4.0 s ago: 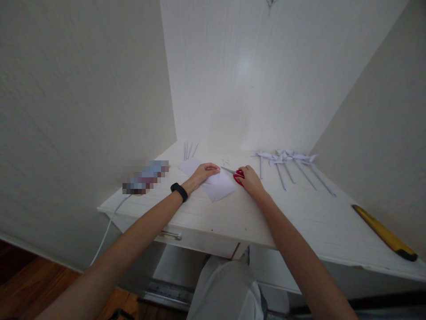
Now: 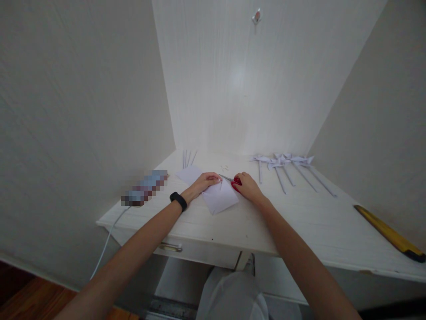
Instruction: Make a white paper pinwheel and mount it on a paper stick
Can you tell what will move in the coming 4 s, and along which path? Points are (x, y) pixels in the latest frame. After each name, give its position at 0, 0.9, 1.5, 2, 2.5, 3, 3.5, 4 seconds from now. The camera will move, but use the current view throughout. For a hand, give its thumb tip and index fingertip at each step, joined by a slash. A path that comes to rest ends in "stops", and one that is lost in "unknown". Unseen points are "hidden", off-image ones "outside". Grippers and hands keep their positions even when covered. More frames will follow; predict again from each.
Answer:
right hand: (235, 183)/(236, 181) (234, 183)/(235, 181) (234, 183)/(235, 181) (234, 183)/(234, 181) (234, 178)/(232, 178) (226, 182)/(226, 183) stops

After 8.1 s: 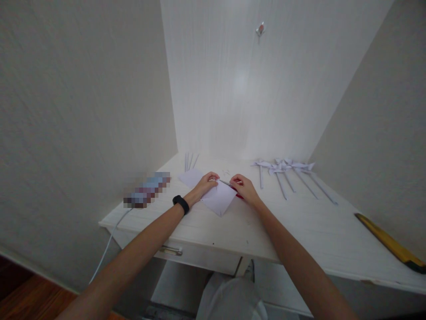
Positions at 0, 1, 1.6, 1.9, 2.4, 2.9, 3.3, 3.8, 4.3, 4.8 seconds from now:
white paper square with slits: (219, 197) (225, 200) (229, 201) (227, 200) (226, 203) stops
left hand: (218, 183)/(219, 178) (225, 190)/(226, 187) (225, 187)/(226, 187) (225, 187)/(227, 186) (225, 186)/(226, 188) stops

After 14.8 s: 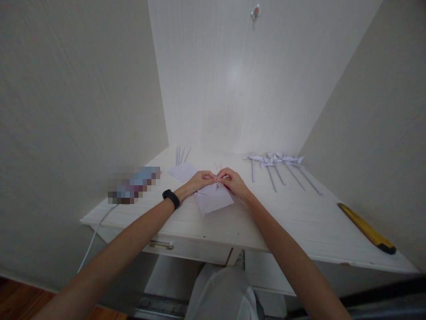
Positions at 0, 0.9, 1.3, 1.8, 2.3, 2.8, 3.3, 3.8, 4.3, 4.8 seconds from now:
white paper square with slits: (214, 197) (208, 192) (209, 192) (211, 194) (210, 195) (209, 195) (207, 186) (209, 184) (205, 182) (203, 182)
left hand: (219, 181)/(216, 182) (179, 165)/(169, 153) (214, 177)/(212, 177) (218, 180)/(217, 181) (218, 183)/(218, 182) (217, 182)/(217, 182) (209, 174)/(209, 174) (206, 172)/(207, 172) stops
right hand: (218, 180)/(220, 180) (220, 179)/(220, 180) (220, 178)/(221, 179) (219, 178)/(219, 179) (218, 179)/(219, 179) (218, 180)/(218, 181) (226, 178)/(225, 177) (232, 178)/(233, 179) (227, 181)/(231, 181) (229, 174)/(231, 174)

